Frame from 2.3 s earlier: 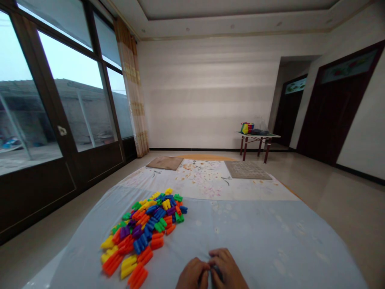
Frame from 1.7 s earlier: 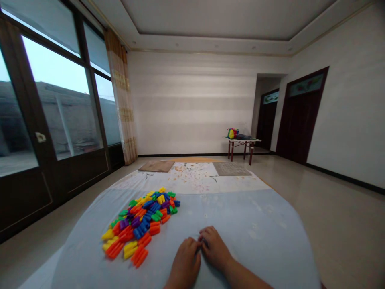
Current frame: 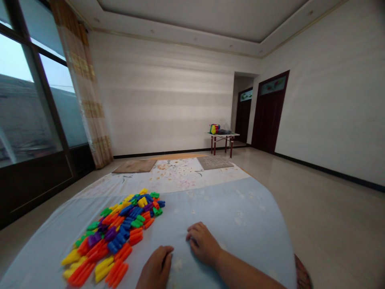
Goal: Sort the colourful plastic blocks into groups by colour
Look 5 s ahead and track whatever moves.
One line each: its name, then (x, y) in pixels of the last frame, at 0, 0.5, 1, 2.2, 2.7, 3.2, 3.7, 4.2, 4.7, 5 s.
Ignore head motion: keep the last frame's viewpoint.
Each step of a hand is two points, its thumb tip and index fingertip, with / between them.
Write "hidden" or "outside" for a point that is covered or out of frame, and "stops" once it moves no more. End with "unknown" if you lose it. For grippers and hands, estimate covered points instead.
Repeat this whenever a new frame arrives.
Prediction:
pile of colourful plastic blocks: (117, 233) (117, 233) (117, 233) (117, 233) (125, 235) (131, 238) (145, 238) (150, 230) (154, 229) (155, 225)
left hand: (170, 254)/(174, 251) (168, 256)/(172, 252) (168, 256)/(172, 253) (75, 248)/(82, 240) (68, 260)/(71, 256) (66, 266)/(75, 257) (61, 268)/(74, 258) (51, 273)/(65, 257) (70, 256)/(70, 254) (75, 255)/(72, 254)
right hand: (194, 242)/(187, 241) (194, 242)/(186, 241) (194, 242)/(187, 241) (160, 232)/(155, 233) (73, 248)/(81, 234) (121, 239)/(122, 234) (94, 251)/(97, 235) outside/(87, 284) (152, 240)/(149, 231) outside

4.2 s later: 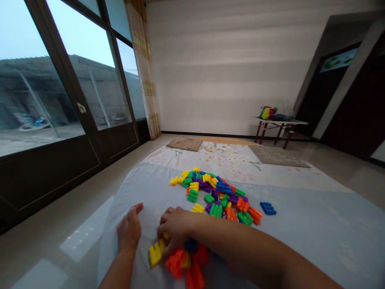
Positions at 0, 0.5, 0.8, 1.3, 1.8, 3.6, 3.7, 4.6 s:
pile of colourful plastic blocks: (211, 215) (218, 218) (221, 215) (216, 208) (219, 199) (219, 216) (220, 215) (233, 229)
left hand: (134, 216)/(141, 206) (145, 209)/(144, 206) (148, 210)/(146, 207) (153, 212)/(146, 203) (151, 214)/(145, 204) (148, 213)/(140, 205) (149, 213)/(141, 205) (152, 208)/(143, 202)
right hand: (162, 263)/(159, 240) (217, 230)/(211, 217) outside (208, 267)/(206, 258) (172, 187)/(175, 180) (216, 173)/(217, 169) (217, 176)/(217, 173) (221, 210)/(216, 199)

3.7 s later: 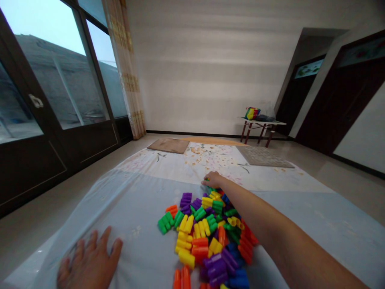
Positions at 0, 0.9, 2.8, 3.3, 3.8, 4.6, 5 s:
pile of colourful plastic blocks: (208, 233) (220, 259) (207, 252) (208, 257) (212, 266) (201, 247) (202, 235)
right hand: (204, 184)/(205, 180) (207, 232)/(201, 217) (225, 223)/(223, 205) outside/(238, 252) outside/(219, 230) outside/(205, 249) outside/(199, 288)

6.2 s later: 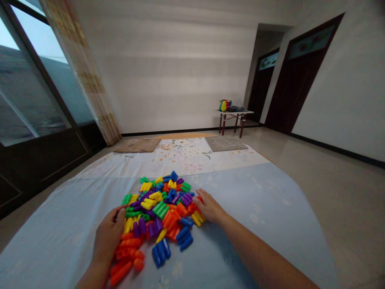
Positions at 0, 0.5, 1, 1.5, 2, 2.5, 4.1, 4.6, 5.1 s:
pile of colourful plastic blocks: (158, 217) (155, 223) (160, 223) (156, 225) (149, 227) (155, 223) (155, 216) stops
left hand: (126, 210)/(128, 208) (127, 203)/(130, 201) (157, 214)/(161, 214) outside outside (143, 199)/(148, 199) unknown
right hand: (193, 200)/(194, 192) (195, 196)/(192, 198) (187, 207)/(182, 199) (187, 211)/(184, 207) (178, 226)/(175, 221) outside/(150, 268) (211, 179)/(208, 171) (207, 177)/(207, 169) (206, 176)/(206, 171)

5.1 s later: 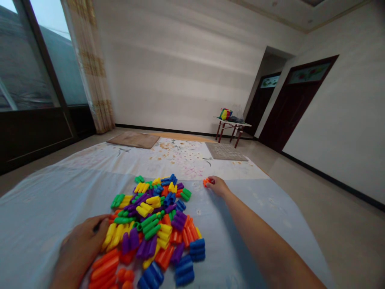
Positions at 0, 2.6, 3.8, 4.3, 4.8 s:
purple plastic block: (179, 221) (179, 221) (216, 206) (215, 202) (215, 206)
right hand: (207, 183)/(207, 177) (210, 194)/(207, 191) (215, 213)/(216, 203) (212, 208)/(216, 201) (215, 205)/(216, 201)

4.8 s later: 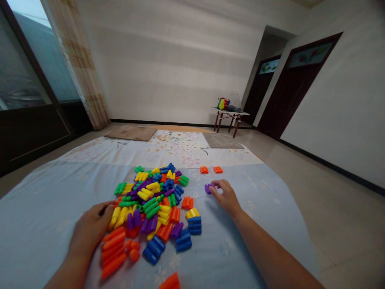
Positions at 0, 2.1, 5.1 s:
blue plastic block: (195, 226) (220, 211) (221, 211)
blue plastic block: (183, 240) (183, 240) (240, 207)
right hand: (210, 188)/(210, 185) (222, 220)/(215, 207) (243, 214)/(240, 202)

